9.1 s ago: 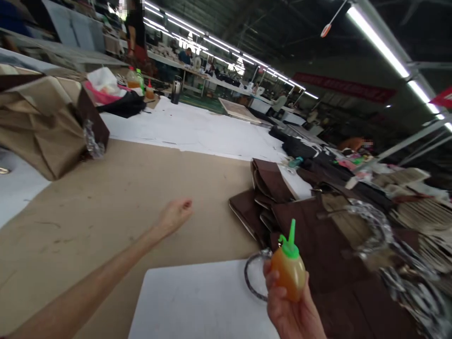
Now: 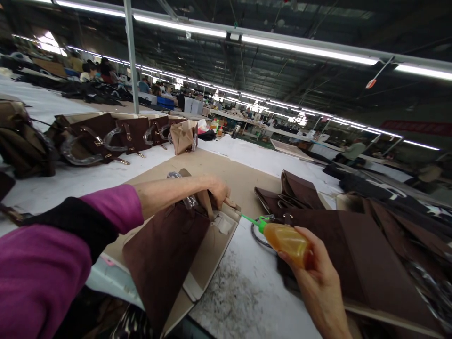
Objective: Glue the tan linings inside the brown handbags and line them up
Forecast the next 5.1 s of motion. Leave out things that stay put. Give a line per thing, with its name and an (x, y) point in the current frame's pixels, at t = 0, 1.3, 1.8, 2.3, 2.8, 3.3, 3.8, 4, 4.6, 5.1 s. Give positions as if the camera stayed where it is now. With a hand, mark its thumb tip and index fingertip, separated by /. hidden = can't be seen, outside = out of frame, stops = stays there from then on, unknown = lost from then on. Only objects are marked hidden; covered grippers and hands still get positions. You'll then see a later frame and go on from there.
glue bottle with green nozzle: (286, 242) (276, 254) (266, 275) (253, 300) (249, 311) (242, 330) (259, 283) (255, 271) (237, 255) (235, 263)
brown handbag with tan lining: (182, 252) (181, 251) (184, 249) (185, 245) (184, 247) (186, 245) (183, 220) (182, 209) (165, 225) (160, 231)
right hand: (282, 252)/(295, 229) (276, 260)/(285, 241) (266, 283)/(274, 259) (251, 312)/(258, 282) (250, 319)/(255, 290) outside/(247, 306) (264, 284)/(260, 269) (259, 270)/(258, 259) (235, 258)/(244, 246) (234, 263)/(240, 252)

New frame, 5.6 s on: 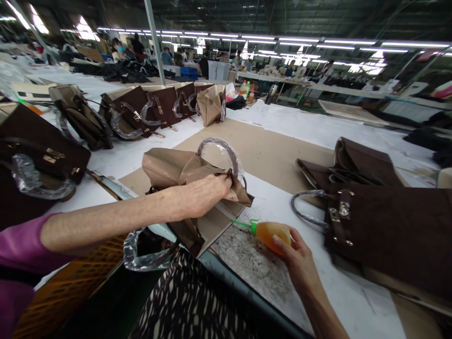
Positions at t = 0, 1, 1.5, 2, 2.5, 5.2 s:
glue bottle with green nozzle: (273, 236) (261, 256) (262, 265) (259, 268) (264, 263) hidden
brown handbag with tan lining: (198, 200) (197, 201) (197, 202) (197, 202) (197, 202) (247, 224)
left hand: (213, 194)/(226, 193) (215, 196)/(225, 194) (214, 196)/(225, 193) (215, 195)/(225, 193) (214, 195)/(225, 194) (271, 212)/(266, 209)
right hand: (276, 235)/(277, 226) (263, 259)/(261, 242) (265, 266)/(261, 249) (262, 270)/(257, 252) (264, 269)/(272, 249) unknown

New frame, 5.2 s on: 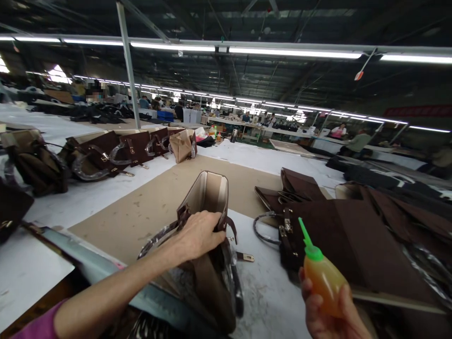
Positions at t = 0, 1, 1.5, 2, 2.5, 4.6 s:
glue bottle with green nozzle: hidden (267, 190) (268, 191) (266, 191) (266, 189) (271, 233)
brown handbag with tan lining: (205, 250) (208, 244) (210, 241) (219, 241) (222, 240) (183, 247)

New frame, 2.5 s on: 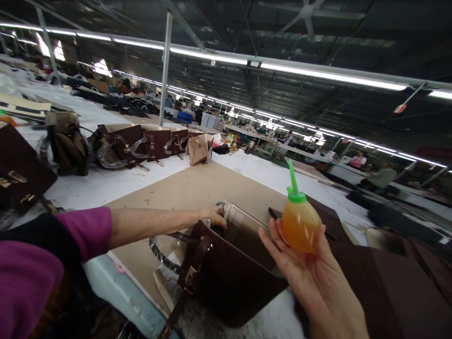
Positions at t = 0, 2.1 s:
glue bottle with green nozzle: (301, 224) (300, 279)
brown handbag with tan lining: (233, 266) (192, 267)
right hand: (317, 221)/(298, 214) (301, 295)/(313, 267)

